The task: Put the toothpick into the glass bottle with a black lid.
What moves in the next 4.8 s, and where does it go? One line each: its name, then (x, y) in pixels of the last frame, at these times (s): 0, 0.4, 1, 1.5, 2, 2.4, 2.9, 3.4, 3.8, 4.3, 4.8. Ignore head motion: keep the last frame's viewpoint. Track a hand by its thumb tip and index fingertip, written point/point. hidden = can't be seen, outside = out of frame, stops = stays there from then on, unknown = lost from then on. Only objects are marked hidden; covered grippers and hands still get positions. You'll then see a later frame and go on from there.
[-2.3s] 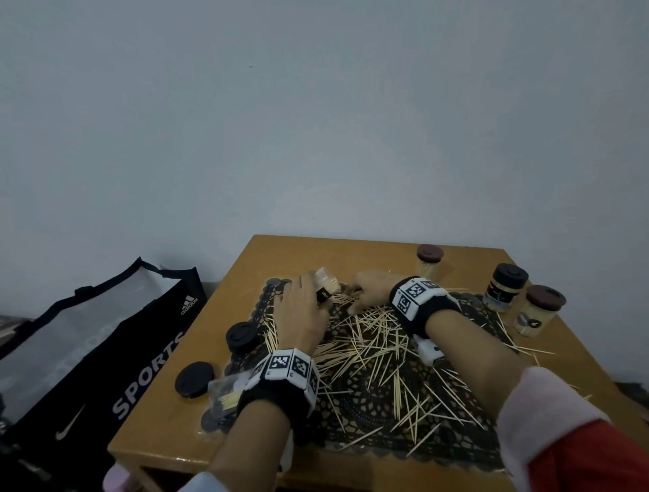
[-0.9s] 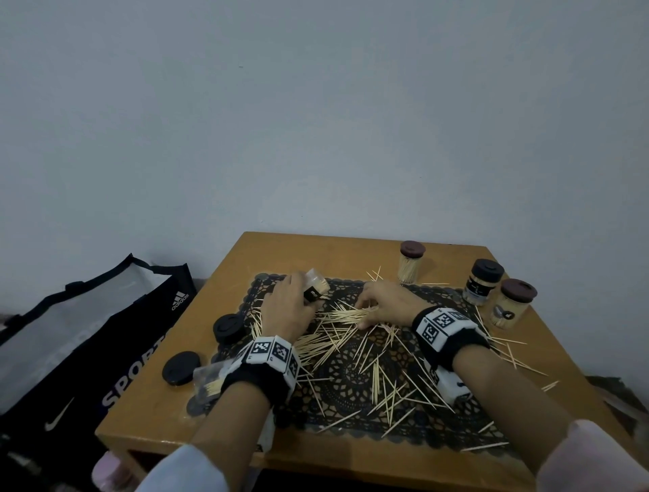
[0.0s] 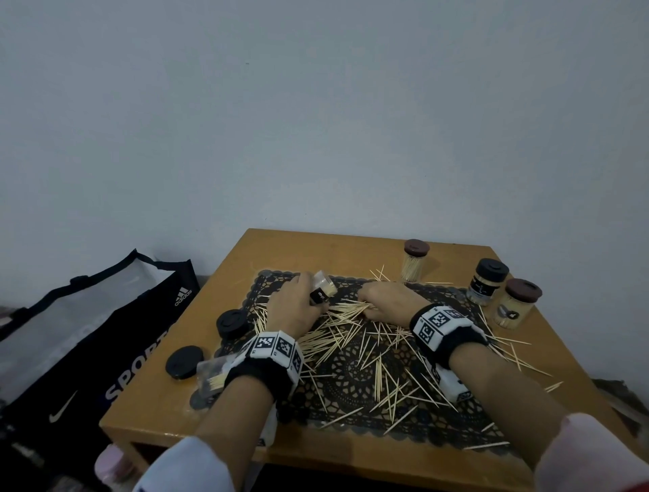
open clear toothpick bottle with black label: (321, 288) (321, 289) (325, 292) (334, 294) (338, 296) (341, 297) (341, 297) (340, 294) (340, 292) (311, 268) (316, 273)
bunch of toothpicks: (350, 308) (350, 293) (345, 288) (346, 289) (352, 293) (351, 290) hidden hidden hidden hidden hidden
left hand: (329, 303)/(313, 284) (328, 303)/(313, 283) (330, 308)/(322, 280) (343, 310)/(329, 286) (347, 316)/(335, 289) (350, 317)/(340, 292) (351, 317)/(341, 289) (353, 312)/(342, 286) (353, 311)/(341, 286) (331, 275)/(305, 268) (332, 282)/(308, 270)
right hand: (365, 307)/(364, 304) (371, 293)/(358, 288) (373, 288)/(351, 283) (363, 290)/(347, 282) (362, 296)/(345, 283) (358, 288)/(349, 285) (357, 290)/(354, 288) (366, 286)/(343, 273) (367, 283)/(337, 257) (337, 341)/(334, 294) (346, 321)/(340, 309)

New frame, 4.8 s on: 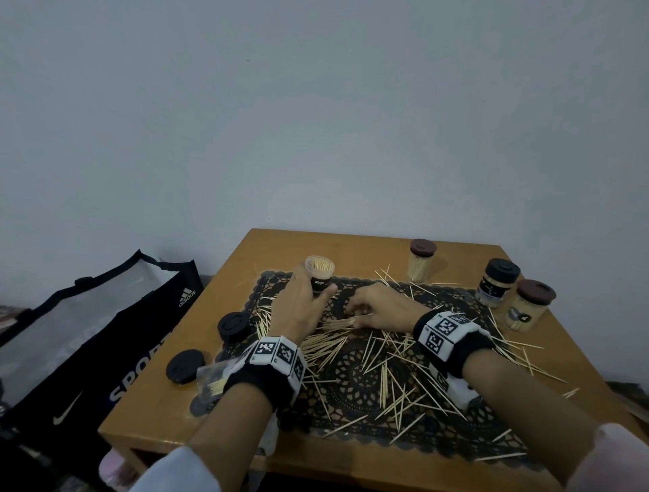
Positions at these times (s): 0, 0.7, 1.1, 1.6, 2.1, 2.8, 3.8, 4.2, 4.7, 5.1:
open clear toothpick bottle with black label: (319, 274) (322, 284) (319, 283) (323, 286) (337, 291) (338, 293) (335, 285) (336, 290) stops
bunch of toothpicks: (341, 324) (344, 315) (345, 290) (345, 276) (345, 285) hidden hidden hidden hidden hidden
left hand: (336, 284)/(311, 272) (330, 300)/(316, 278) (324, 297)/(310, 275) (329, 301)/(317, 277) (347, 306)/(335, 287) (350, 309)/(339, 287) (352, 300)/(335, 277) (352, 304)/(334, 279) (353, 305)/(335, 281) (353, 307)/(335, 285)
right hand: (350, 324)/(345, 311) (355, 307)/(357, 308) (365, 287)/(359, 290) (369, 281)/(360, 277) (360, 291)/(347, 284) (360, 288)/(346, 284) (359, 289)/(359, 267) (385, 357)/(370, 314) (391, 352)/(382, 321) (400, 346)/(395, 334)

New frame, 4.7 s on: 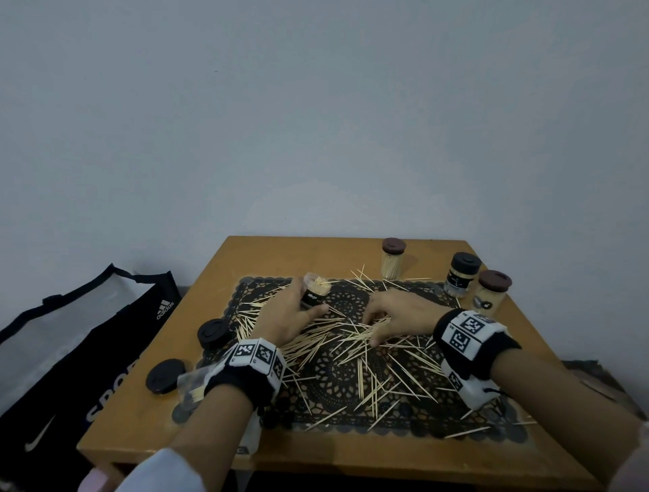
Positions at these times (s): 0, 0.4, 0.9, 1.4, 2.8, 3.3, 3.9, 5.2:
open clear toothpick bottle with black label: (314, 292) (316, 293) (317, 294) (318, 297) (324, 293) (322, 291) (324, 296) (292, 275)
bunch of toothpicks: (360, 335) (362, 334) (355, 329) (348, 283) (331, 280) (326, 281) (328, 286) hidden
left hand: (330, 304)/(312, 283) (330, 305)/(312, 286) (330, 307)/(313, 284) (332, 312)/(318, 289) (337, 309)/(324, 288) (337, 304)/(321, 289) (336, 311)/(324, 291) (302, 283)/(281, 260)
right hand: (367, 346)/(359, 317) (376, 339)/(371, 329) (369, 323)/(374, 323) (357, 281)/(359, 280) (335, 285)/(326, 275) (320, 277)/(315, 274) (328, 280)/(325, 279) (306, 361)/(293, 320)

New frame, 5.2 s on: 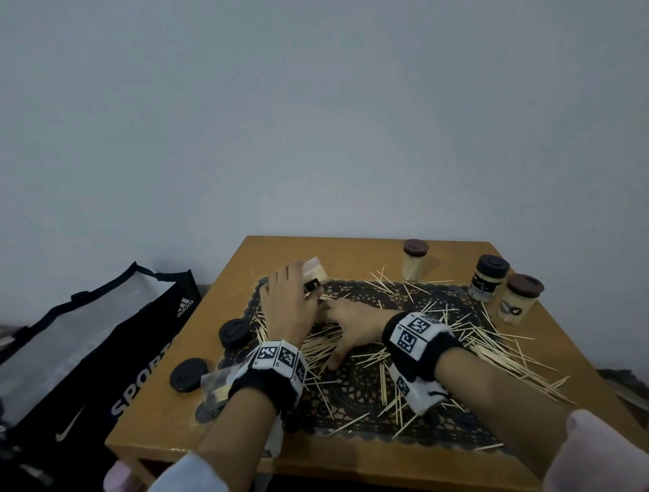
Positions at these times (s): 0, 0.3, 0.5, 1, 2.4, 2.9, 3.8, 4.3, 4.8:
open clear toothpick bottle with black label: (312, 276) (314, 277) (315, 278) (317, 279) (335, 292) (335, 294) (336, 300) (350, 304) (324, 279)
bunch of toothpicks: (319, 346) (317, 347) (318, 342) (357, 293) hidden hidden hidden hidden hidden
bunch of toothpicks: hidden hidden hidden hidden (356, 336) (356, 335) (355, 294) (360, 294) hidden
left hand: (322, 284)/(301, 261) (323, 285)/(302, 263) (324, 286)/(304, 263) (327, 290)/(306, 265) (349, 302)/(328, 284) (348, 304)/(328, 287) (343, 314)/(333, 285) (361, 323)/(347, 296) (341, 287)/(321, 282)
right hand: (327, 364)/(313, 321) (328, 345)/(326, 340) (332, 336)/(338, 337) (370, 294)/(375, 297) (366, 361)/(352, 314) (371, 333)/(371, 331) (368, 294)/(375, 298) (366, 298)/(360, 288) (352, 300)/(350, 281)

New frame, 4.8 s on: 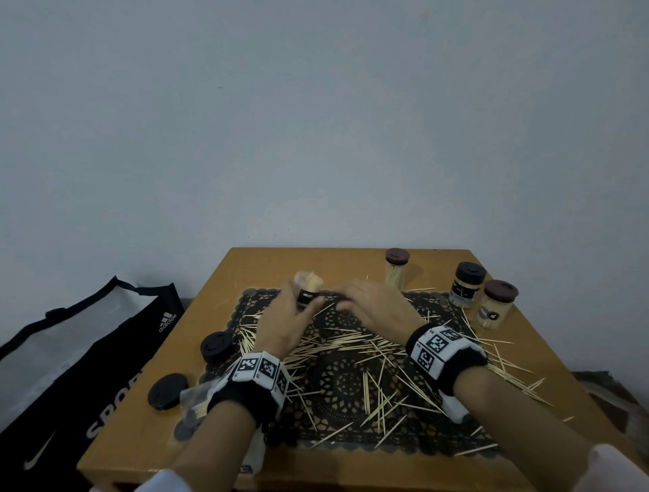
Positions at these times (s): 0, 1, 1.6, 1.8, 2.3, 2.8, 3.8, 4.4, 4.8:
open clear toothpick bottle with black label: (307, 289) (311, 301) (327, 312) (329, 313) (317, 296) (317, 299) (319, 302) stops
bunch of toothpicks: hidden (336, 326) (332, 301) (336, 305) hidden hidden hidden hidden hidden
left hand: (324, 296)/(304, 293) (325, 308)/(302, 302) (339, 327)/(325, 304) (341, 330)/(326, 308) (335, 306)/(313, 296) (333, 306)/(311, 296) (336, 313)/(313, 304) (337, 315)/(314, 299) (337, 315)/(315, 296)
right hand: (335, 309)/(333, 290) (343, 315)/(347, 316) (357, 309)/(334, 301) (353, 310)/(335, 303) (355, 310)/(350, 297) (368, 330)/(365, 330) (392, 353)/(384, 335) (388, 341)/(389, 333) (382, 328)/(384, 329)

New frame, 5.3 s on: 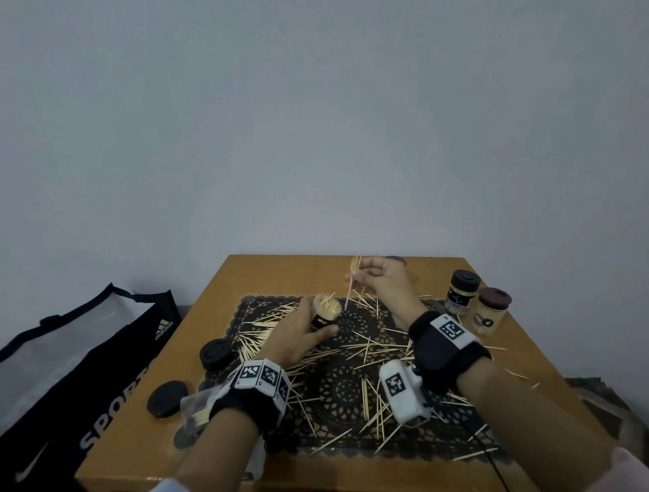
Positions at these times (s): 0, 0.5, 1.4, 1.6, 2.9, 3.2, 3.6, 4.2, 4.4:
open clear toothpick bottle with black label: (323, 313) (323, 307) (326, 311) (327, 311) (366, 320) stops
bunch of toothpicks: (353, 276) (328, 290) hidden hidden hidden hidden hidden hidden hidden
bunch of toothpicks: hidden hidden hidden hidden (420, 343) (420, 343) (417, 341) (404, 281) (385, 283)
left hand: (339, 326)/(323, 303) (338, 318)/(324, 299) (341, 325)/(326, 300) (344, 325)/(329, 298) (383, 336)/(359, 322) (382, 337)/(360, 321) (382, 337)/(359, 323) (383, 335)/(362, 317) (385, 333)/(365, 312)
right hand: (351, 273)/(350, 270) (330, 283)/(324, 273) (443, 365)/(452, 326) (453, 379)/(458, 342) (438, 332)/(431, 330) (439, 334)/(433, 336) (432, 336)/(427, 334) (400, 280)/(397, 275) (383, 279)/(380, 272)

